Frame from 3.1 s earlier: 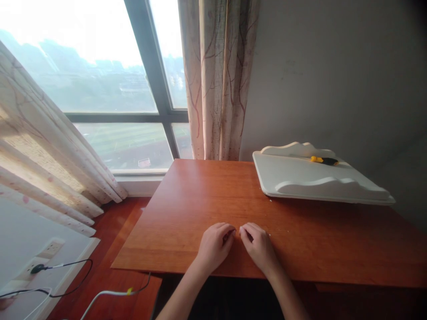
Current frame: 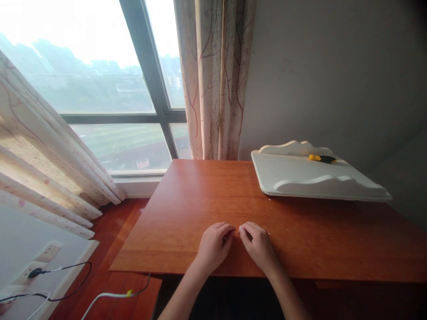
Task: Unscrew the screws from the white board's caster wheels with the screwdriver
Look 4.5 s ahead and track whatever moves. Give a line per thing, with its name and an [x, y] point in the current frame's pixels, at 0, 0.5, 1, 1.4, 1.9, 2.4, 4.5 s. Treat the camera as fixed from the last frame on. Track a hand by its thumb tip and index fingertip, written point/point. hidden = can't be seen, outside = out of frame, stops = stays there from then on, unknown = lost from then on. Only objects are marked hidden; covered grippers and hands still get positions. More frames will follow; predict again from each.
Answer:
left hand: [231, 233]/[236, 235] [231, 233]/[236, 235] [231, 233]/[236, 234] [232, 233]/[236, 234] [231, 233]/[236, 235] [231, 233]/[236, 235] [292, 187]/[287, 183]

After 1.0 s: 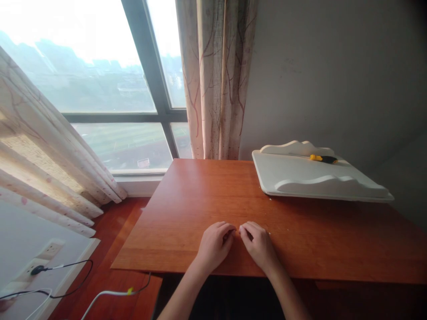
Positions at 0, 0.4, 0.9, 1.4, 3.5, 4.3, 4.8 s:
white board with caster wheels: [319, 175] [319, 175] [319, 175] [319, 175] [314, 173] [294, 176] [261, 184]
left hand: [231, 233]/[236, 234] [232, 233]/[236, 234] [231, 233]/[237, 235] [231, 232]/[237, 235] [293, 187]/[287, 183] [267, 191]/[264, 187] [217, 198]/[219, 193]

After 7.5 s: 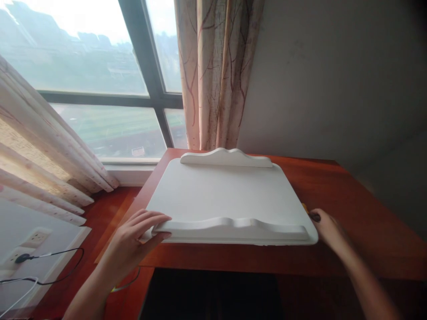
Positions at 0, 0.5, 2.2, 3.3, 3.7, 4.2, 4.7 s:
yellow and black screwdriver: [309, 212] [313, 217] hidden hidden hidden [318, 207] [370, 185]
left hand: [168, 231]/[170, 221] [165, 232]/[168, 220] [157, 180]/[158, 169] [160, 181]/[162, 169] [136, 205]/[132, 196] unknown
right hand: [305, 216]/[308, 217] [304, 214]/[307, 215] [304, 187]/[295, 179] [294, 187]/[290, 172] [299, 228]/[301, 207] [324, 216]/[319, 208] [398, 197]/[399, 182]

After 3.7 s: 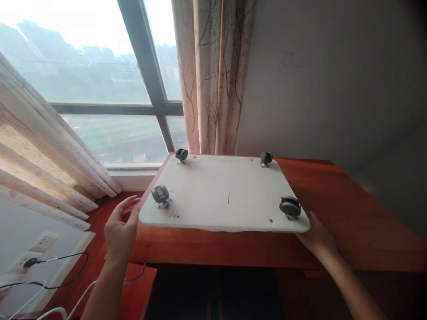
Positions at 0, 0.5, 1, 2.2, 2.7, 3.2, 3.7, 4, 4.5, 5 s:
yellow and black screwdriver: hidden [309, 202] [345, 178] [310, 195] [298, 199] [298, 198] [303, 195] [302, 195] [307, 199] [308, 199]
right hand: [295, 225]/[297, 205] [317, 212]/[314, 205] [370, 189]/[373, 176] [320, 183]/[325, 163] [308, 183]/[304, 171] [308, 186]/[294, 161] [313, 179]/[297, 161] [308, 178]/[300, 165] [315, 185]/[303, 172] [319, 186]/[305, 169]

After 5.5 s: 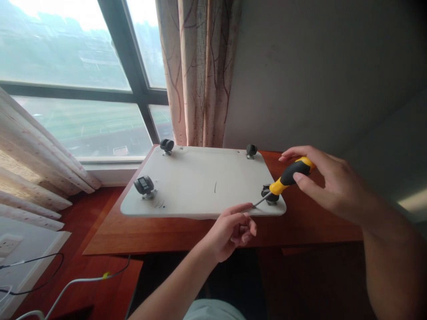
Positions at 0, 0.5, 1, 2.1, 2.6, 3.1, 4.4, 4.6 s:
yellow and black screwdriver: [282, 183] [283, 183] [285, 184] [319, 187] [321, 190] [308, 196] [302, 196] [299, 196]
dark metal screw: [254, 206] [254, 206] [254, 206] hidden [251, 209] hidden [215, 231] [215, 231]
left hand: [251, 218]/[254, 206] [250, 218]/[254, 206] [250, 216]/[253, 206] [258, 206]/[251, 211] [254, 215]/[244, 219] [213, 238]/[212, 242] [214, 215]/[217, 218] [213, 234]/[216, 225]
right hand: [290, 172]/[282, 160] [292, 170]/[287, 160] [294, 170]/[288, 158] [329, 164]/[326, 149] [331, 165]/[331, 153] [318, 173]/[315, 161] [312, 175]/[310, 164] [308, 175]/[307, 164]

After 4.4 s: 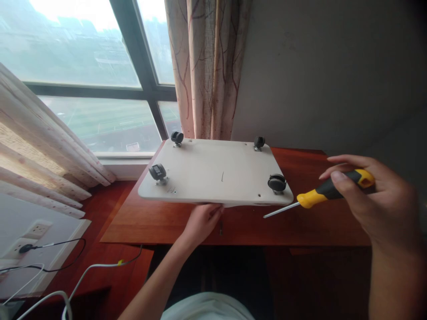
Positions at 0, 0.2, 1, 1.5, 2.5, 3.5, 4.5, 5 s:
yellow and black screwdriver: [318, 196] [314, 195] [271, 207] [276, 160] [263, 121] stops
left hand: [222, 211]/[224, 214] [220, 230]/[224, 221] [233, 226]/[237, 216] [227, 206]/[231, 198] [207, 209]/[216, 203] stops
right hand: [331, 172]/[329, 160] [327, 172]/[325, 161] [274, 187]/[271, 174] [284, 141]/[284, 132] [263, 105]/[268, 107] [261, 105]/[266, 106] unknown

